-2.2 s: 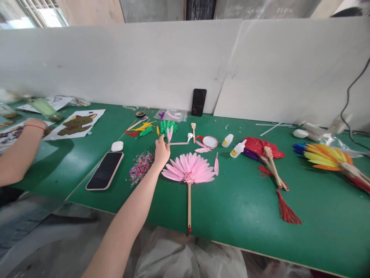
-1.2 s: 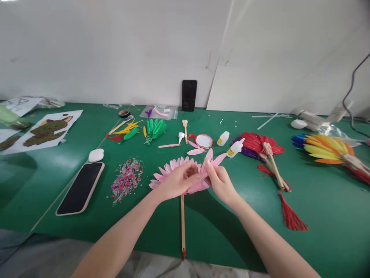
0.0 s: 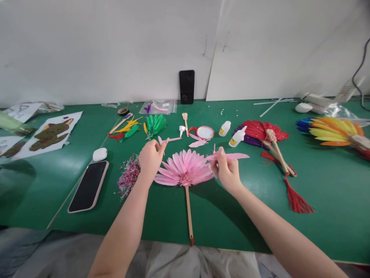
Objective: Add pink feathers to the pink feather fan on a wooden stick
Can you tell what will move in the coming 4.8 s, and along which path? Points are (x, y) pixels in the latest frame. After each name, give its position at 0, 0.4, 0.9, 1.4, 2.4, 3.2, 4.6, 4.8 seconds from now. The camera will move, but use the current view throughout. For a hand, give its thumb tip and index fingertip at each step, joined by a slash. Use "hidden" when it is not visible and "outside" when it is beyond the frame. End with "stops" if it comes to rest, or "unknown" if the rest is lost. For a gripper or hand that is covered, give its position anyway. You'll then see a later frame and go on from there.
long pink feather: (230, 156) (227, 156) (217, 151) (198, 135) (226, 149) (219, 143) (226, 152) (225, 152)
left hand: (167, 142)/(160, 152) (199, 159)/(196, 170) (193, 155)/(189, 167) (184, 149)/(184, 153) (194, 158)/(195, 164) stops
right hand: (217, 149)/(215, 171) (213, 152)/(212, 171) (214, 146)/(214, 164) (245, 134)/(235, 144) (221, 152)/(220, 150) (227, 145)/(221, 146) (223, 155)/(223, 152) (223, 155)/(223, 152)

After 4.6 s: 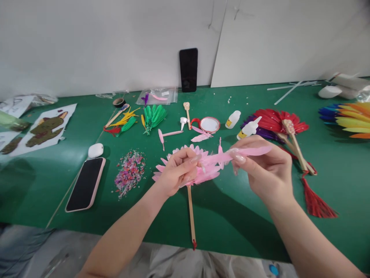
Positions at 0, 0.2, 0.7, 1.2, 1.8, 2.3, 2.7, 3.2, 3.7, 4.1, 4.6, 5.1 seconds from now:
long pink feather: (238, 154) (237, 154) (231, 153) (236, 149) (233, 149) (230, 148) (229, 148) (230, 142) (235, 150) (237, 150) (273, 188) hidden
left hand: (198, 159)/(194, 167) (197, 158)/(195, 167) (197, 157)/(194, 167) (201, 162)/(200, 170) (205, 166)/(205, 173) (205, 166)/(203, 174) (205, 165)/(204, 174) (197, 165)/(197, 173) (203, 167)/(202, 176) (206, 170)/(206, 179) (223, 219)/(226, 226) unknown
right hand: (234, 158)/(236, 155) (235, 158)/(236, 155) (253, 149)/(236, 152) (242, 148)/(234, 144) (240, 145)/(232, 145) (237, 143)/(234, 149) (236, 143)/(233, 150) (280, 131)/(253, 134) (238, 150)/(232, 153) (244, 146)/(234, 154) (323, 193)/(275, 196) unknown

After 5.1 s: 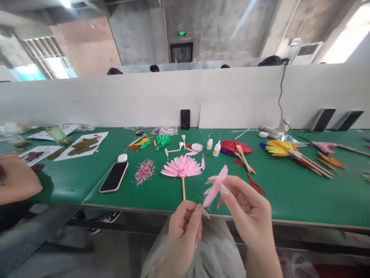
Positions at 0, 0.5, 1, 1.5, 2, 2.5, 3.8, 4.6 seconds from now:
long pink feather: (216, 187) (244, 252) outside outside (248, 274) (250, 276) outside outside
left hand: (200, 206)/(202, 219) outside outside outside outside outside outside outside
right hand: (221, 189)/(216, 183) (254, 263)/(248, 270) (263, 273)/outside (279, 269)/(252, 273) outside/(249, 271) (265, 269)/outside outside (277, 247)/(259, 246)

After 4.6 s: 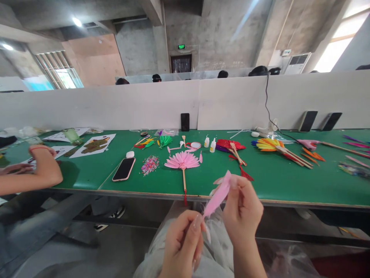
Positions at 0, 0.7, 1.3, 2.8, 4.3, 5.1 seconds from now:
left hand: (196, 219)/(201, 236) (199, 220)/(203, 237) (200, 222)/(205, 238) (199, 224)/(203, 243) (202, 225)/(207, 242) (200, 222)/(207, 238)
right hand: (236, 180)/(228, 183) (218, 194)/(216, 191) (223, 189)/(216, 196) (232, 187)/(224, 194) (228, 189)/(220, 196) (220, 195)/(217, 197)

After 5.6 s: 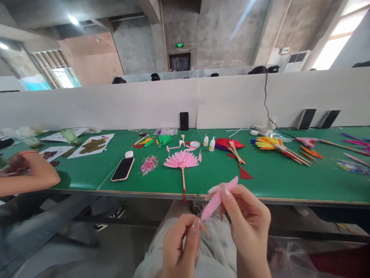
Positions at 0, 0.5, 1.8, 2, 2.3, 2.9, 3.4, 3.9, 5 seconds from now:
long pink feather: (217, 198) (215, 196) (215, 203) (214, 203) (202, 197) (208, 202) (208, 203) (205, 198) (210, 202)
left hand: (198, 221)/(205, 235) (197, 220)/(204, 233) (192, 222)/(201, 235) (192, 223)/(201, 236) (182, 220)/(190, 234) (187, 223)/(196, 236) (187, 222)/(196, 238) (183, 222)/(193, 236) (187, 224)/(197, 238)
right hand: (221, 189)/(216, 195) (219, 188)/(217, 192) (226, 181)/(227, 181) (228, 182)/(228, 180) (250, 172)/(248, 174) (222, 183)/(221, 184) (221, 182)/(221, 183) (253, 169)/(249, 170) (227, 183)/(227, 176)

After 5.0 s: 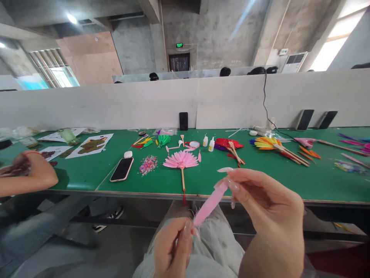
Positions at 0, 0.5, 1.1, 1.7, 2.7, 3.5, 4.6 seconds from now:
right hand: (227, 184)/(227, 177) (233, 177)/(235, 174) (229, 186)/(233, 173) (231, 180)/(233, 178) (238, 179)/(233, 168) (227, 181)/(228, 174) (224, 182)/(227, 171)

